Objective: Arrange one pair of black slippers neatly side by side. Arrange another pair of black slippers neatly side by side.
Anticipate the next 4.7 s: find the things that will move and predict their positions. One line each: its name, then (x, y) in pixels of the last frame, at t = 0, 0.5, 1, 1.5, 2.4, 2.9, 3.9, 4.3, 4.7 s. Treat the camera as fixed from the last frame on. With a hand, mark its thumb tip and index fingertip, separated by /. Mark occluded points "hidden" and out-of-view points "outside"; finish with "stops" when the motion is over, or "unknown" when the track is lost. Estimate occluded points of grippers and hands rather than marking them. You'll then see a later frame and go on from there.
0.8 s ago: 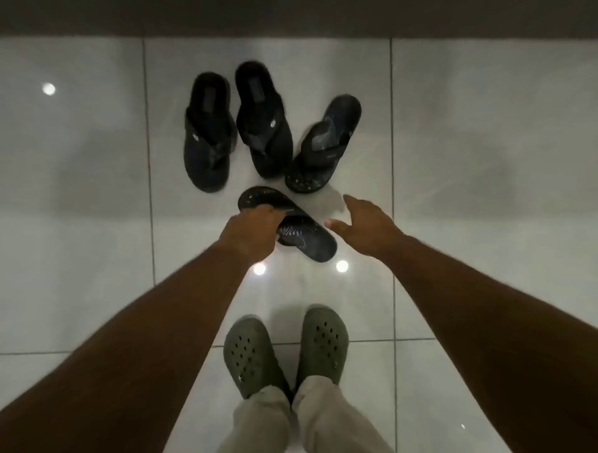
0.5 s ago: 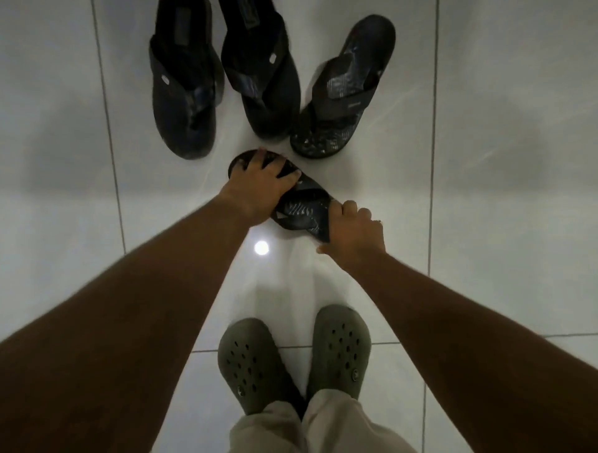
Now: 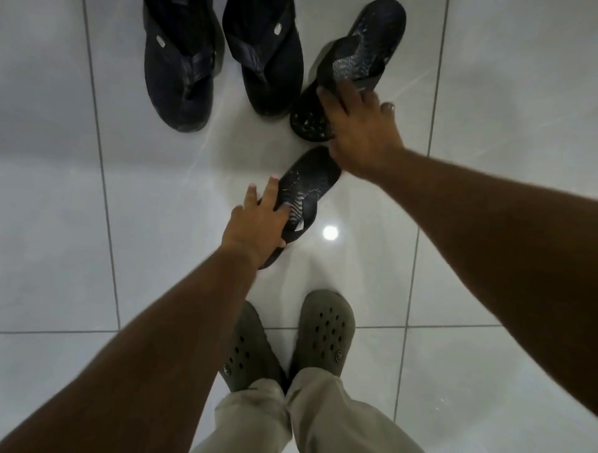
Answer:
black flip-flop with wavy patterned footbed: (295, 202) (273, 193) (304, 189) (305, 189) (292, 190) stops
black flip-flop with wavy patterned footbed: (349, 69) (410, 91) (362, 186) (350, 196) (339, 193) stops
black flip-flop with gray label: (181, 47) (181, 47) (181, 47) (181, 47) (181, 47) (136, 88) (154, 221) (145, 208) (143, 216)
black flip-flop with gray label: (263, 39) (263, 39) (263, 39) (263, 39) (263, 39) (210, 60) (220, 185) (222, 209) (220, 210)
left hand: (283, 241)/(287, 197) (284, 231)/(265, 209) (309, 223)/(296, 191) (300, 219)/(292, 202) (220, 132)/(202, 68) (167, 167)/(161, 115) (161, 267)/(169, 207) (163, 257)/(162, 192) (166, 251)/(162, 209)
right hand: (336, 146)/(330, 96) (377, 146)/(393, 99) (352, 238)/(347, 200) (358, 230)/(366, 191) (301, 138)/(309, 89) (221, 144)/(213, 92) (204, 222)/(211, 174) (217, 247)/(218, 207) (221, 242)/(228, 204)

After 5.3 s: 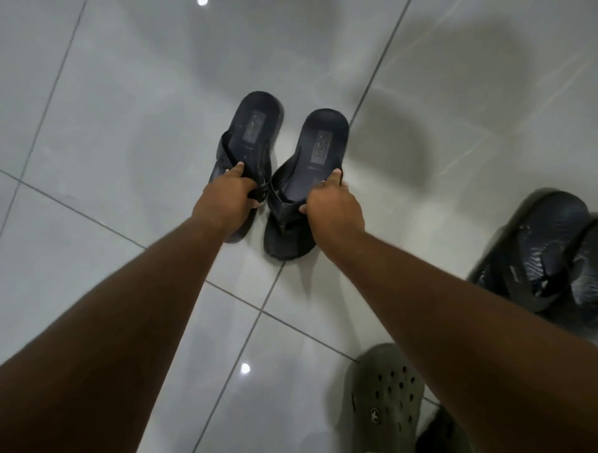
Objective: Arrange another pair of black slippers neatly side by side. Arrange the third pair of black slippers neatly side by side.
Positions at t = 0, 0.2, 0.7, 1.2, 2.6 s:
black flip-flop with wavy patterned footbed: (525, 257) (525, 257) (525, 257) (525, 257) outside
black flip-flop with wavy patterned footbed: (581, 280) (581, 280) (581, 280) (593, 294) outside
black flip-flop with gray label: (245, 165) (232, 151) (227, 143) (274, 156) hidden
black flip-flop with gray label: (306, 183) (291, 173) (281, 176) stops
left hand: (253, 198)/(252, 187) (238, 186)/(241, 171) (226, 177)/(223, 157) (496, 302)/(521, 253) outside
right hand: (318, 205)/(327, 183) (304, 200)/(311, 176) (311, 193)/(335, 147) (566, 311)/outside outside

